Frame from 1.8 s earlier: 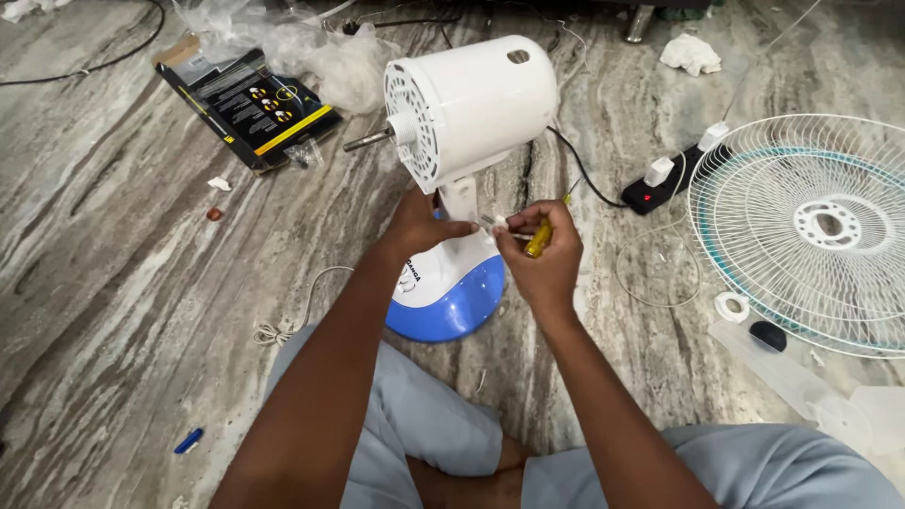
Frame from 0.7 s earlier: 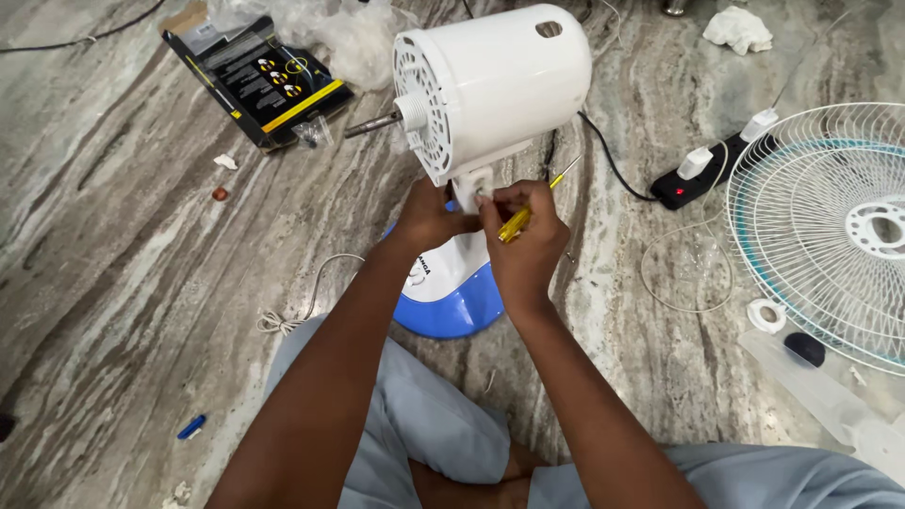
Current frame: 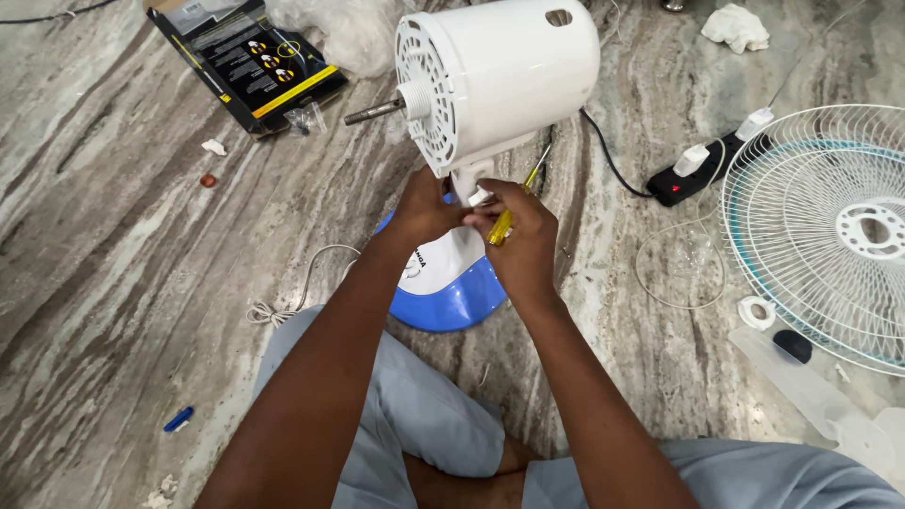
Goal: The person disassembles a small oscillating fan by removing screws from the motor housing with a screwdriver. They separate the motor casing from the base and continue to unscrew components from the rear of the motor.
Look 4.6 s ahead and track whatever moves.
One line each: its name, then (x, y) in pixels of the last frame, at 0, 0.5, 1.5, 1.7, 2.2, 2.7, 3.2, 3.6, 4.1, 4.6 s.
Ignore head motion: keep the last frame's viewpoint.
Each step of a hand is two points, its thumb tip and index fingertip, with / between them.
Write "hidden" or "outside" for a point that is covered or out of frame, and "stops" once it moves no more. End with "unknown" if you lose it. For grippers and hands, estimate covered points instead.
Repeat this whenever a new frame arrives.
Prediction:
yellow-handled screwdriver: (511, 213) (515, 208) (513, 212) (510, 215) (501, 233) (514, 226) (488, 228) (499, 231) (504, 231) (512, 213)
right hand: (467, 215)/(483, 183) (476, 185)/(498, 181) (483, 185)/(497, 197) (469, 194)/(489, 193) (488, 210)/(490, 221) (506, 205)/(510, 209) (474, 216)/(482, 230) (486, 211)/(491, 216) (494, 213)/(501, 219) (478, 205)/(505, 205)

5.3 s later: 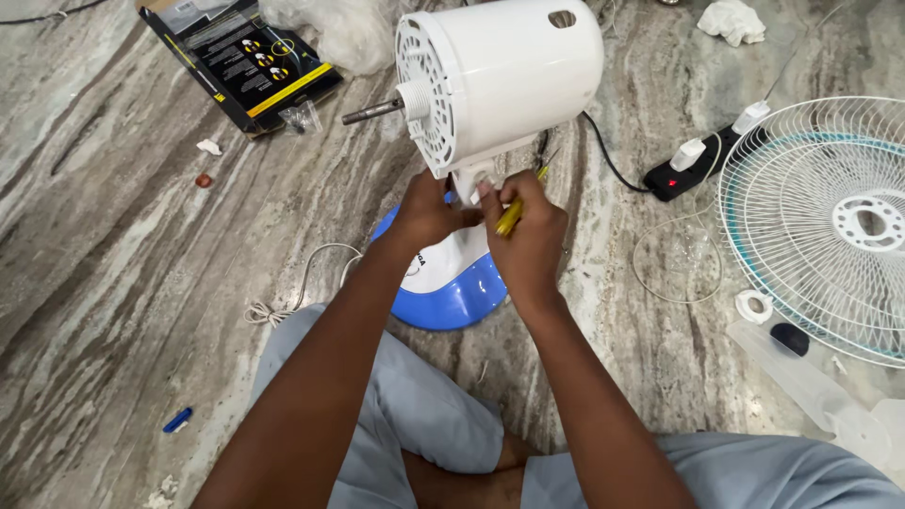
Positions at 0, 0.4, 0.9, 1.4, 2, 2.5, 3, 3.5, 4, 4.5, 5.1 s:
white table fan with blue base: (485, 127) (482, 136) (478, 132) (475, 133) (476, 127) (481, 126) (482, 131) (486, 119) (483, 120) (509, 144) (486, 115)
yellow-handled screwdriver: (515, 211) (498, 218) (490, 218) (488, 220) (492, 214) (491, 205) (499, 207) (542, 222) (577, 261) (560, 274) (580, 247)
left hand: (480, 217)/(470, 175) (452, 200)/(450, 193) (461, 204)/(468, 197) (464, 202)/(466, 194) (467, 189)/(463, 186) (463, 180)/(467, 193) (463, 184)/(470, 191) (502, 183)/(462, 142) (492, 176)/(463, 142) (500, 211)/(489, 176) (471, 198)/(444, 144)
right hand: (482, 188)/(505, 195) (474, 212)/(472, 187) (481, 206)/(480, 205) (476, 202)/(480, 207) (477, 202)/(484, 178) (480, 196)/(482, 181) (480, 191)/(489, 182) (521, 208)/(537, 200) (568, 251)/(579, 244) (542, 266)/(552, 255) (565, 219)/(579, 205)

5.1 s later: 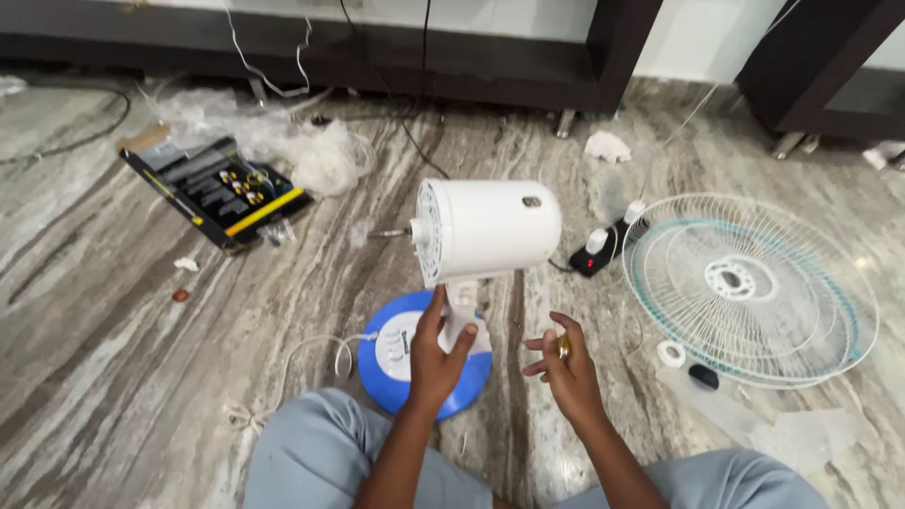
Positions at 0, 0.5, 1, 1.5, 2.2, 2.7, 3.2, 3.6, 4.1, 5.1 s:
white table fan with blue base: (471, 259) (491, 265) (489, 277) (489, 278) (491, 283) (492, 282) (492, 284) (492, 283) (488, 290) (494, 286)
yellow-handled screwdriver: (563, 346) (569, 344) (564, 356) (557, 356) (555, 360) (553, 360) (552, 361) (554, 370) (560, 388) (573, 379)
left hand: (473, 324)/(441, 285) (428, 296)/(401, 264) (400, 262)/(395, 261) (402, 267)/(396, 256) (393, 270)/(380, 245) (392, 275)/(369, 256) (392, 267)/(377, 266) (404, 269)/(383, 244) (401, 261)/(393, 256) (402, 252)/(393, 266)
right hand: (549, 328)/(551, 313) (554, 330)/(536, 335) (544, 340)/(530, 349) (537, 344)/(527, 355) (534, 347)/(525, 360) (534, 347)/(524, 359) (533, 349)/(525, 361) (538, 360)/(531, 373) (542, 377)/(544, 402) (553, 369)/(541, 388)

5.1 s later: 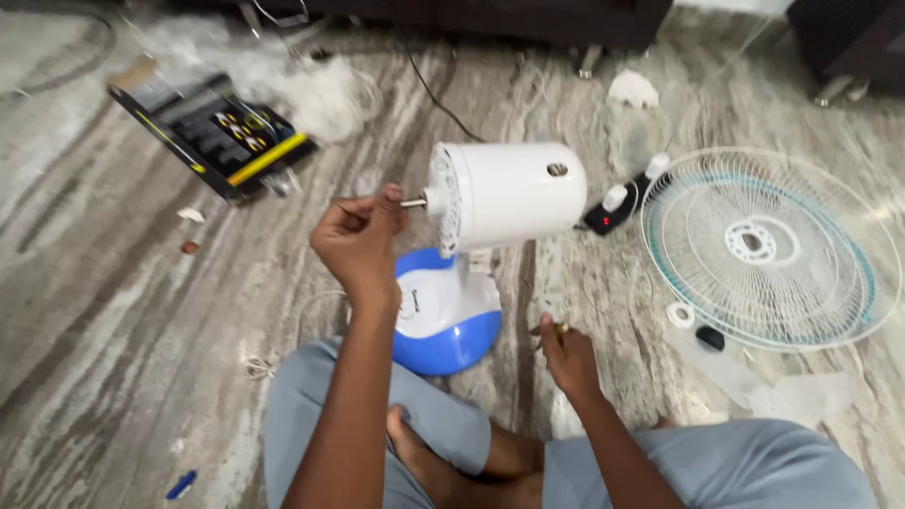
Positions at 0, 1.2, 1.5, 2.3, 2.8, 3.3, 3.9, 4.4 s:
yellow-handled screwdriver: (563, 329) (542, 318) (543, 320) (569, 312) (559, 319) (559, 317) (559, 320) (566, 317)
left hand: (391, 188)/(383, 201) (393, 202)/(384, 188) (387, 200)/(384, 195) (402, 196)/(389, 197) (403, 209)/(381, 186) (391, 206)/(383, 216) (385, 205)/(375, 189) (393, 205)/(384, 200)
right hand: (544, 318)/(531, 336) (544, 323)/(540, 308) (547, 319)/(541, 308) (555, 313)/(570, 304) (559, 315)/(556, 309) (557, 316)/(556, 311) (560, 316)/(557, 312) (565, 311)/(566, 308)

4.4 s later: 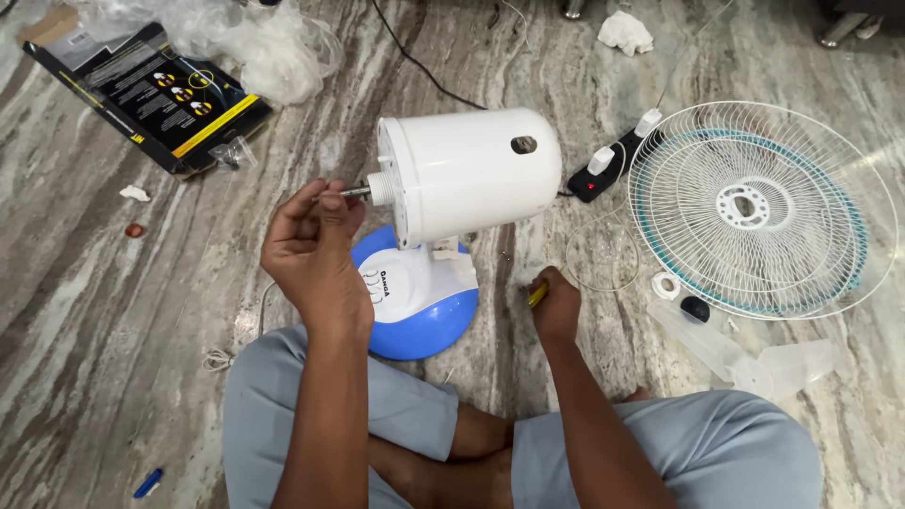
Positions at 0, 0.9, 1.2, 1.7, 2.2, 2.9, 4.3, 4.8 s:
white table fan with blue base: (447, 213) (444, 212) (445, 218) (443, 214) (444, 219) (442, 207) (294, 299) (289, 324)
yellow-handled screwdriver: (539, 293) (521, 290) (556, 279) (510, 234) (496, 231) (505, 223) hidden (445, 367)
left hand: (334, 192)/(325, 183) (317, 212)/(320, 202) (315, 264)/(310, 264) (363, 285)/(351, 289) (369, 288)/(355, 299) (365, 275)/(347, 298) (168, 234)/(127, 222) (178, 255)/(144, 234)
right hand: (538, 286)/(538, 284) (512, 274)/(517, 274) (547, 250)/(548, 223) (419, 245)/(522, 159) (398, 246)/(529, 167) (398, 237)/(572, 174) (477, 306)/(490, 290) (454, 340)/(453, 329)

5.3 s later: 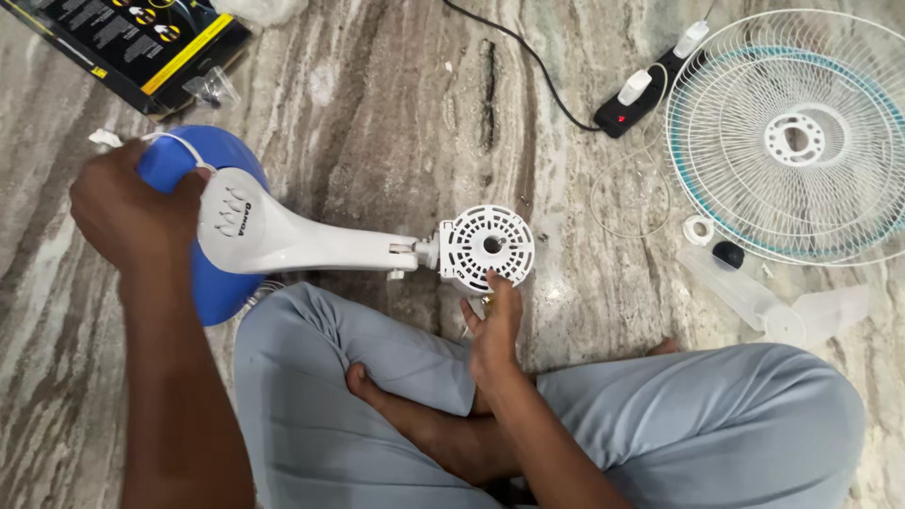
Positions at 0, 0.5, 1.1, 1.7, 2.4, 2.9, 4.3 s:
white table fan with blue base: (332, 247) (337, 244) (345, 232) stops
yellow-handled screwdriver: (488, 298) (527, 287) (540, 247) (542, 212) (544, 214) (512, 208) (542, 220)
left hand: (198, 175)/(138, 142) (424, 270)/(433, 239) (441, 260)/(438, 243) (427, 261)/(438, 241) (426, 258)/(438, 234) (436, 257)/(442, 241) (441, 248)/(441, 232)
right hand: (494, 276)/(494, 272) (480, 296)/(517, 236) (484, 300)/(523, 204) (487, 295)/(517, 208) (488, 298)/(518, 213) (477, 320)/(508, 214) (486, 303)/(516, 211)

